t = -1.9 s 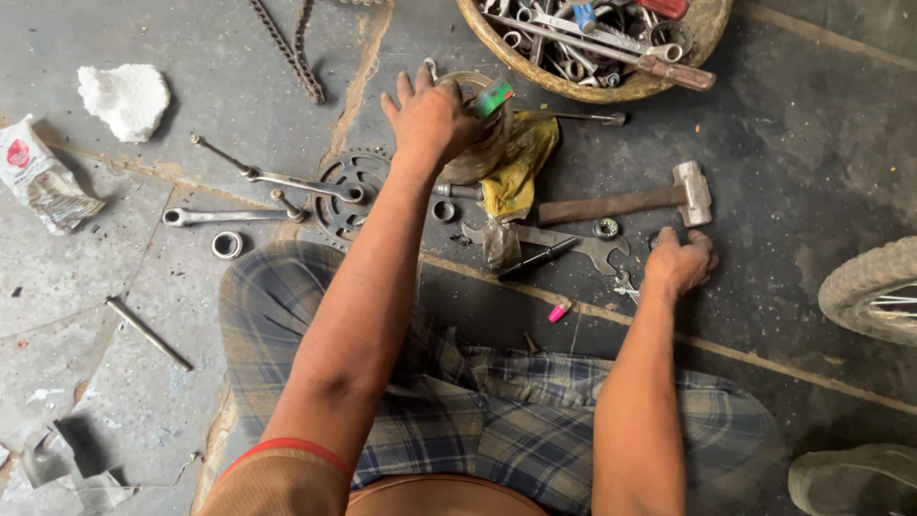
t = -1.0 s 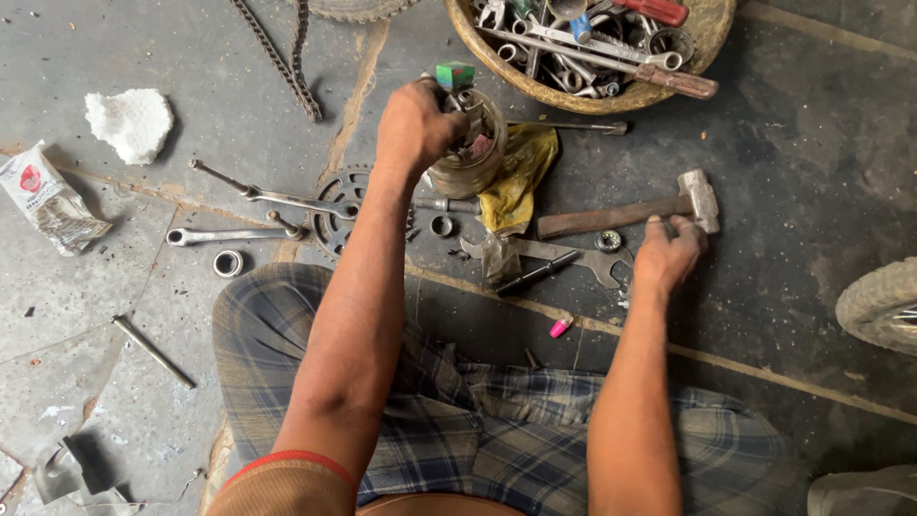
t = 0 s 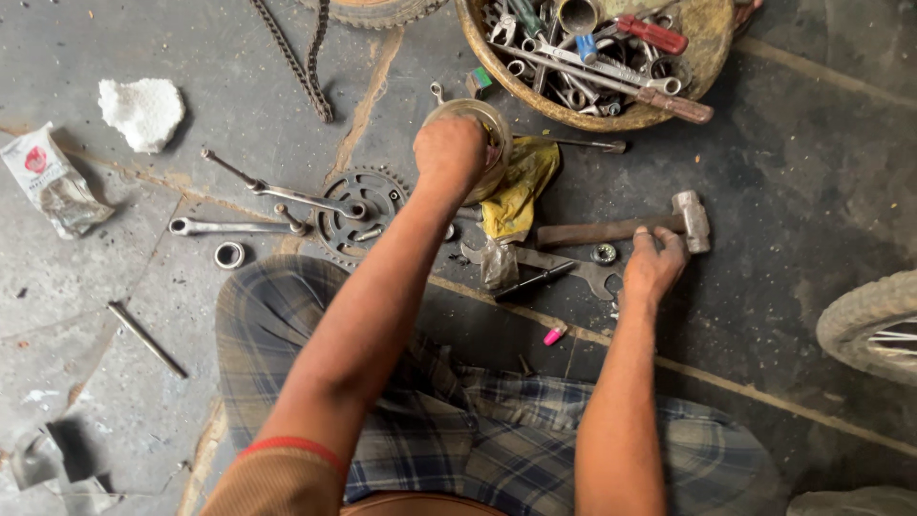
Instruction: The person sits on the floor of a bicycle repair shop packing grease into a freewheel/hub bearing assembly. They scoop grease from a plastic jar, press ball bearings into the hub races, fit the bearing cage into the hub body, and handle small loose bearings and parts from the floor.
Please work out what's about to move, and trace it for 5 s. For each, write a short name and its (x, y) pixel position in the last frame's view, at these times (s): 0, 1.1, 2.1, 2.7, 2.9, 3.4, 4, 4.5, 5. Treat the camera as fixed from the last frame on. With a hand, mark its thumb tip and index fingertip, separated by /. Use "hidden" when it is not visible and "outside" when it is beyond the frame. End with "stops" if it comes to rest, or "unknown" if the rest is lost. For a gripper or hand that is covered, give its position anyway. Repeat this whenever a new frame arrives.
clump of nuts and washers with metal bracket: hidden (472, 96) (537, 181) (549, 190) (552, 193) (560, 208) (549, 205) stops
left hand: (475, 138)/(467, 137) (466, 82)/(468, 77) (502, 154)/(522, 167) (508, 170)/(533, 167) (514, 173)/(532, 165) (524, 189)/(542, 178) (506, 183)/(529, 180) (510, 185)/(535, 184) (507, 184)/(524, 186)
right hand: (643, 228)/(655, 226) (621, 211)/(630, 205) (583, 206)/(556, 222) (598, 212)/(565, 217) (610, 204)/(597, 200) (605, 210)/(601, 212) (689, 293)/(689, 291) (672, 283)/(671, 275) (685, 288)/(675, 273)

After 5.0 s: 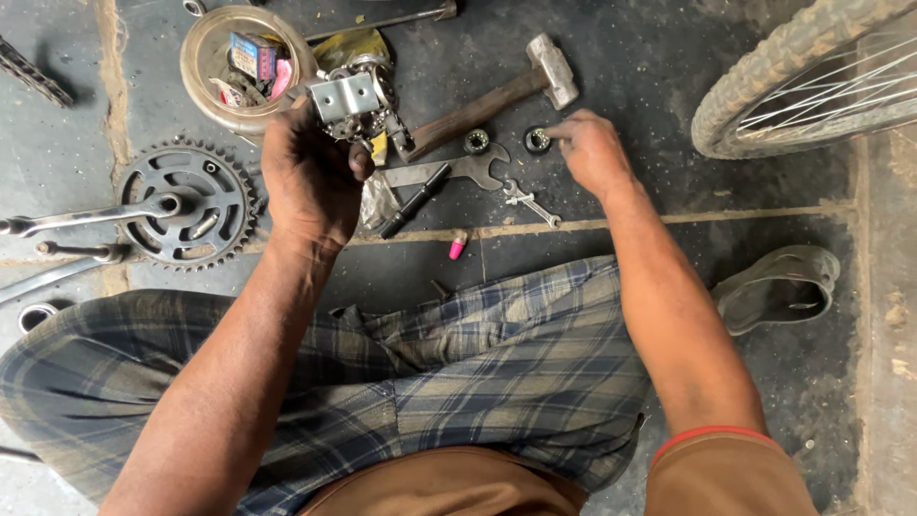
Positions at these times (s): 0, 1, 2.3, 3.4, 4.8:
clump of nuts and washers with metal bracket: (352, 105) (403, 124) (424, 143) (450, 136) (454, 152)
left hand: (301, 101)/(325, 95) (351, 111)/(375, 110) (374, 121)/(406, 134) (407, 139)/(420, 126) (414, 154)/(430, 141)
right hand: (562, 142)/(548, 130) (443, 161)/(448, 138) (488, 142)/(476, 135) (499, 148)/(472, 107) (490, 148)/(477, 119)

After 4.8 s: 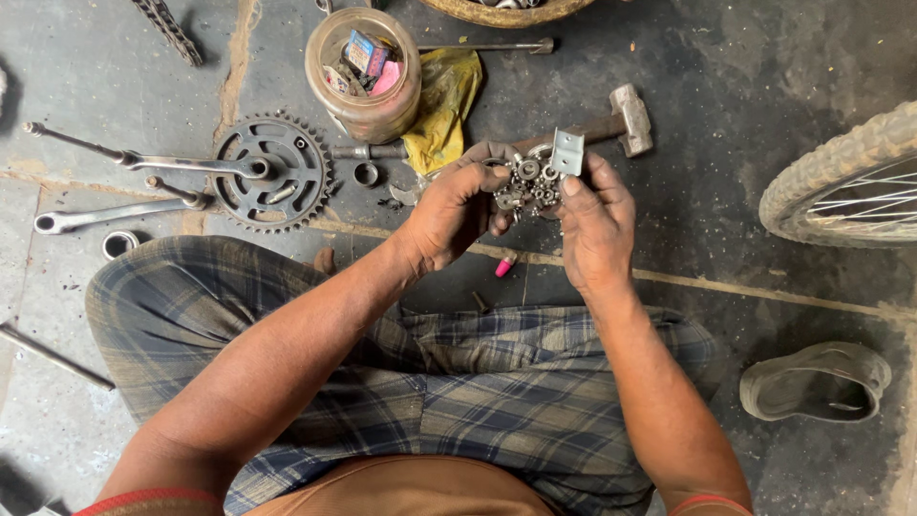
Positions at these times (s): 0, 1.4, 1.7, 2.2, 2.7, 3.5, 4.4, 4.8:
clump of nuts and washers with metal bracket: (534, 178) (497, 190) (491, 187) (491, 190) (497, 188) (503, 195) (504, 183) (502, 179)
left hand: (498, 172)/(513, 164) (478, 151)/(505, 153) (473, 144)/(505, 153) (476, 150)/(505, 152) (475, 146)/(514, 156) (467, 130)/(519, 162) (444, 112)/(521, 136) (454, 116)/(516, 135)
right hand: (571, 181)/(563, 152) (515, 221)/(531, 179) (525, 213)/(532, 184) (524, 215)/(528, 199) (548, 205)/(548, 200) (499, 216)/(514, 177) (548, 197)/(563, 167) (528, 207)/(556, 167)

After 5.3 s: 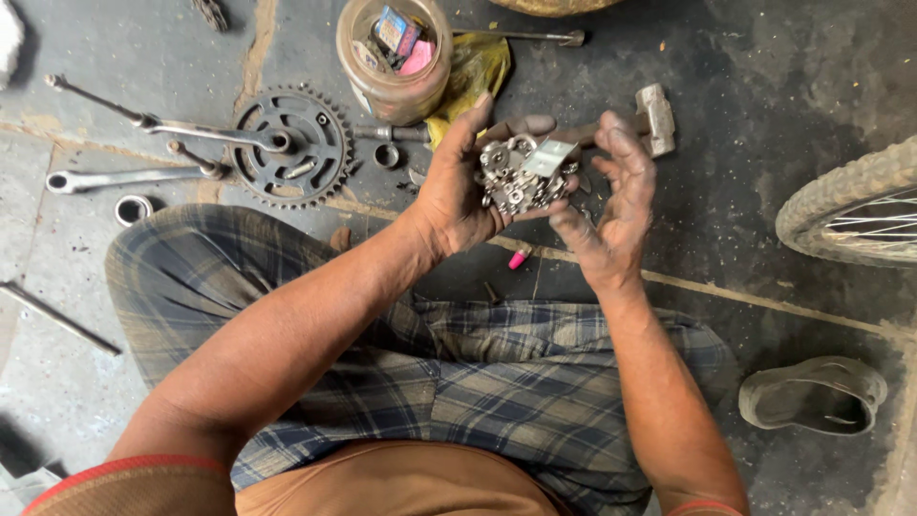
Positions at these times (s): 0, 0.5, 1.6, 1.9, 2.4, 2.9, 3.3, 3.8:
clear plastic jar: (394, 54) (394, 54) (403, 79) (419, 85) (409, 87) (424, 85) (425, 75) (421, 76)
clump of nuts and washers with metal bracket: (526, 173) (522, 179) outside (365, 19) (365, 27) (356, 26) (370, 34) (369, 35)
left hand: (478, 94)/(551, 123) (468, 93)/(546, 134) outside outside outside outside outside outside
right hand: (555, 217)/(617, 130) (523, 252)/(586, 161) (409, 150)/(411, 112) (429, 146)/(414, 100) (445, 67)/(449, 55) (373, 147)/(382, 116) (408, 99)/(414, 72) (395, 123)/(397, 116)

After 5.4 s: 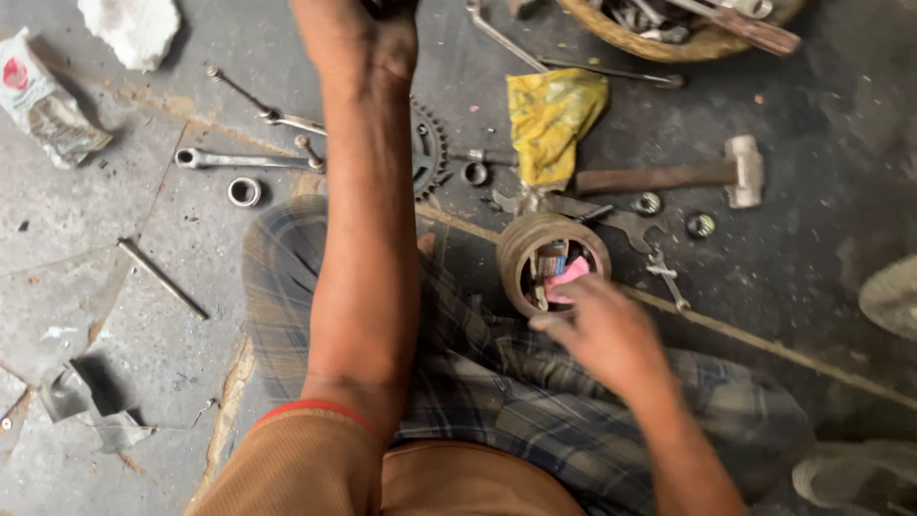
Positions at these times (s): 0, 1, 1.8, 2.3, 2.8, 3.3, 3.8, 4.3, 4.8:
clear plastic jar: (553, 267) (561, 273) (666, 276) (682, 281) (652, 282) (595, 294) (630, 333) stops
handful of small nuts and bearings: hidden hidden hidden hidden (665, 272) (661, 286) (655, 291) stops
right hand: (540, 319)/(558, 294) (584, 297)/(612, 252) (759, 251)/(779, 220) (701, 249)/(665, 197) (721, 263)/(710, 229) (706, 261)/(688, 230) (709, 262)/(683, 217) (698, 262)/(673, 216) (705, 266)/(673, 216)

